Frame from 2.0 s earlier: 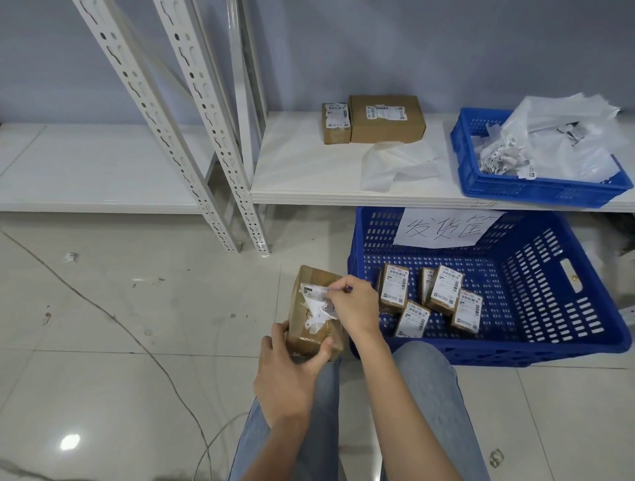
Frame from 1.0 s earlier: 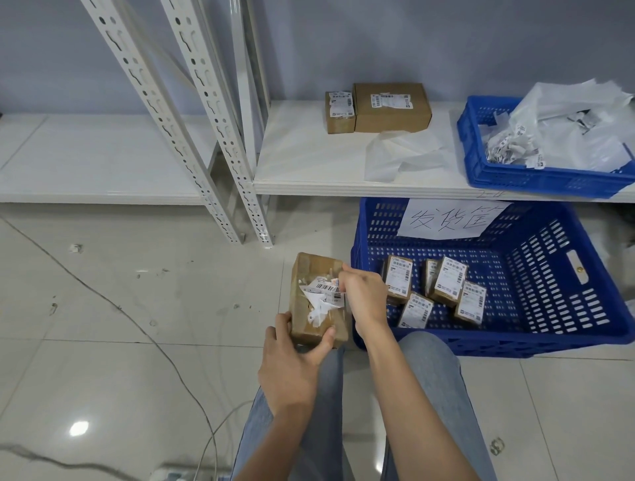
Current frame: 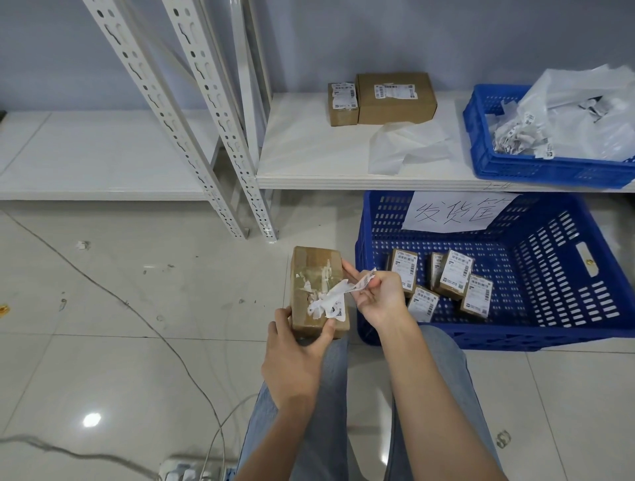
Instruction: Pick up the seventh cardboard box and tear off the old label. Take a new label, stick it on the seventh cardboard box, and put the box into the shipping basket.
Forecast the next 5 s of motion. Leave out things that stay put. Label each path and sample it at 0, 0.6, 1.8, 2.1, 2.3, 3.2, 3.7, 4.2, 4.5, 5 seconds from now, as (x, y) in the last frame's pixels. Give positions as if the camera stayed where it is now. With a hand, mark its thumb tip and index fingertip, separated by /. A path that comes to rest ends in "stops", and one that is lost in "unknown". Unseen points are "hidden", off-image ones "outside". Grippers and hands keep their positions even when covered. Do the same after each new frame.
small taped cardboard box: (319, 292) (317, 292) (313, 281) (334, 201) (338, 165) (333, 141) (335, 146) stops
torn crumpled white label: (337, 295) (337, 287) (346, 259) (360, 187) (359, 150) (386, 111) (583, 103) (517, 129) (520, 132) (524, 135)
left hand: (335, 319)/(298, 311) (334, 316)/(297, 314) (325, 299)/(295, 299) (343, 223)/(316, 217) (348, 185)/(332, 186) (336, 140)/(311, 141) (484, 148)/(467, 150) (495, 157)/(485, 152) (496, 156)/(483, 151) (496, 149)/(489, 153)
right hand: (362, 289)/(360, 270) (352, 272)/(346, 267) (369, 259)/(361, 257) (374, 195)/(372, 192) (369, 160)/(368, 156) (392, 119)/(394, 115) (574, 99)/(584, 98) (523, 133)/(521, 125) (531, 135)/(535, 123) (526, 140)/(530, 129)

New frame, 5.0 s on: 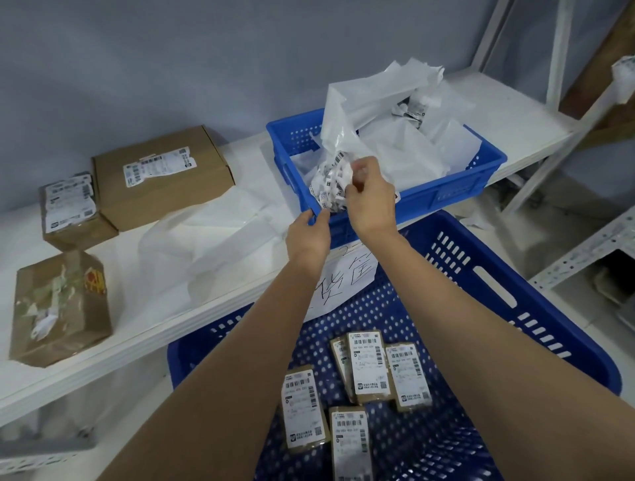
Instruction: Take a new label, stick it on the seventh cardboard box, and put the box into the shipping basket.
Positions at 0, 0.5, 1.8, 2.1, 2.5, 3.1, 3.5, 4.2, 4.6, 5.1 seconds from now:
torn crumpled white label: (349, 178) (379, 189) stops
strip of label backing paper: (203, 248) (203, 248) (175, 247) (166, 231) (170, 229) (143, 240) (134, 247) (129, 251) (119, 255) (127, 254)
new white shipping label: hidden hidden hidden hidden (203, 241) (183, 236) (203, 243) (202, 250) (199, 261) (272, 250)
left hand: (325, 210)/(321, 215) (204, 223)/(206, 219) (117, 258)/(129, 245) (153, 254)/(140, 244) (147, 212)/(136, 240) (153, 247)/(149, 264) (175, 264)/(173, 272) (178, 280)/(188, 283) (158, 278)/(164, 284) (142, 283)/(146, 281)
right hand: (356, 185)/(353, 168) (283, 179)/(275, 169) (221, 266)/(231, 247) (235, 258)/(222, 242) (234, 266)/(220, 252) (190, 253)/(192, 253) (176, 254)/(187, 254) (181, 269)/(180, 269) (222, 263)/(213, 265) (298, 266)/(289, 264)

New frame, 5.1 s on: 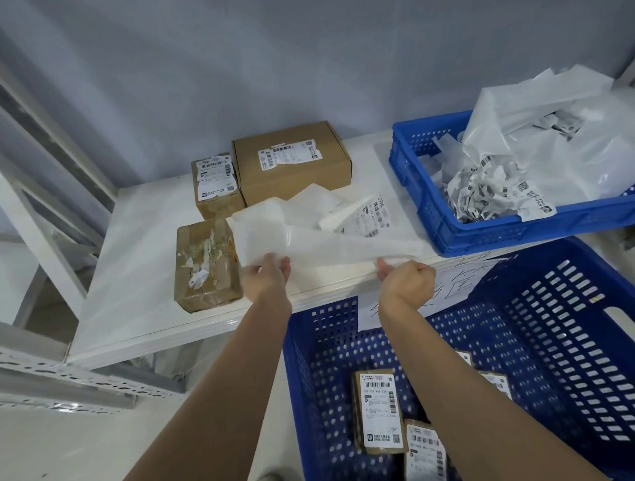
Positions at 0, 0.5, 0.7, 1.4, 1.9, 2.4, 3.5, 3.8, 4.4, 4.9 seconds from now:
strip of label backing paper: (293, 228) (289, 225) (289, 222) (289, 222) (275, 215) (275, 234) stops
new white shipping label: (392, 248) (404, 235) (391, 195) (232, 244) (186, 253) (189, 245) (203, 250) stops
left hand: (273, 257)/(274, 256) (292, 261)/(274, 262) (305, 250)/(311, 263) (224, 263)/(218, 263) (175, 270)/(172, 269) (171, 260)/(172, 262) (182, 262)/(184, 258) (183, 264)/(173, 257) (188, 262)/(184, 237) (204, 266)/(182, 235)
right hand: (418, 268)/(407, 264) (428, 254)/(415, 252) (403, 228)/(399, 225) (249, 284)/(270, 252) (243, 228)/(257, 234) (214, 246)/(214, 248) (226, 249)/(230, 248) (227, 252)/(230, 246) (223, 262)/(206, 229) (205, 252)/(212, 229)

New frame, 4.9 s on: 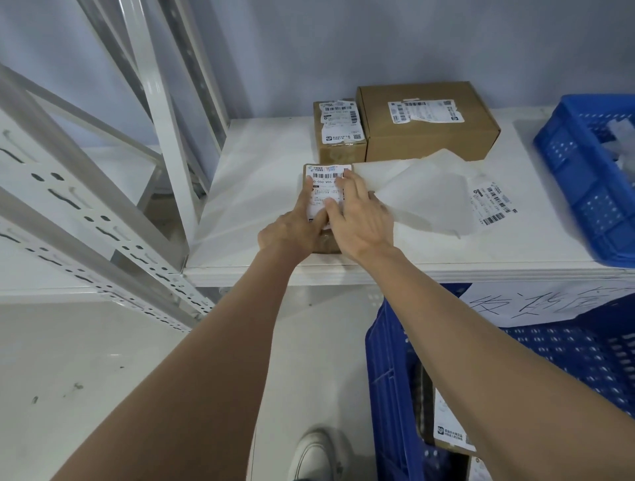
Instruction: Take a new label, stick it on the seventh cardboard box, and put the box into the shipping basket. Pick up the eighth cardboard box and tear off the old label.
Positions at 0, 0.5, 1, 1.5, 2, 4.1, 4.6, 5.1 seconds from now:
small taped cardboard box: (327, 208) (327, 207) (314, 207) (425, 272) outside (521, 479) outside (503, 480)
new white shipping label: (326, 192) (324, 190) (312, 198) (402, 248) (587, 275) (519, 471) outside (503, 474)
left hand: (324, 212)/(306, 175) (314, 210)/(315, 186) (307, 213)/(289, 221) (386, 268)/(354, 261) (555, 292)/(507, 299) (498, 469)/(476, 460) outside (483, 471)/(462, 475)
right hand: (332, 197)/(339, 175) (332, 189)/(346, 164) (312, 198)/(332, 190) (393, 186)/(404, 244) (634, 227)/(570, 292) unknown

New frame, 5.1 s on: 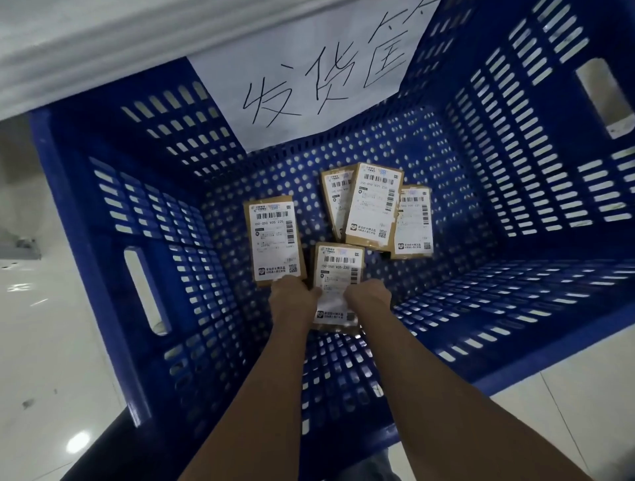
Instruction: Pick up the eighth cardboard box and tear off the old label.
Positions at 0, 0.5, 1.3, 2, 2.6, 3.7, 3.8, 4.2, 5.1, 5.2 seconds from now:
left hand: (319, 287)/(304, 297) (311, 272)/(288, 277) outside outside unknown
right hand: (356, 290)/(365, 291) (350, 272)/(363, 275) outside outside unknown

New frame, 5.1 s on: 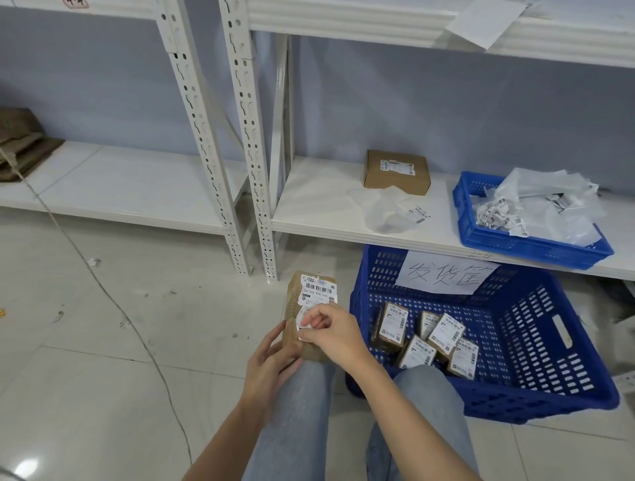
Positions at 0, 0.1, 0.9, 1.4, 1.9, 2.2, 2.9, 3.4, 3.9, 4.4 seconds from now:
small brown cardboard box: (311, 315) (310, 316) (302, 312) (301, 312) (297, 317) stops
wrinkled white shipping label: (316, 303) (316, 303) (308, 299) (307, 296) (306, 292) (306, 295) (300, 314) stops
left hand: (301, 349)/(292, 323) (301, 349)/(292, 322) (285, 343)/(283, 322) (290, 343)/(284, 324) (296, 336)/(290, 319) (291, 312)/(283, 322) (284, 320)/(278, 326) stops
right hand: (298, 335)/(300, 325) (302, 330)/(300, 324) (277, 320)/(296, 321) (284, 290)/(300, 308) (299, 301)/(297, 301) (302, 303)/(296, 303) (303, 288)/(299, 297) (287, 284)/(293, 275) (303, 289)/(292, 278) (307, 285)/(295, 284)

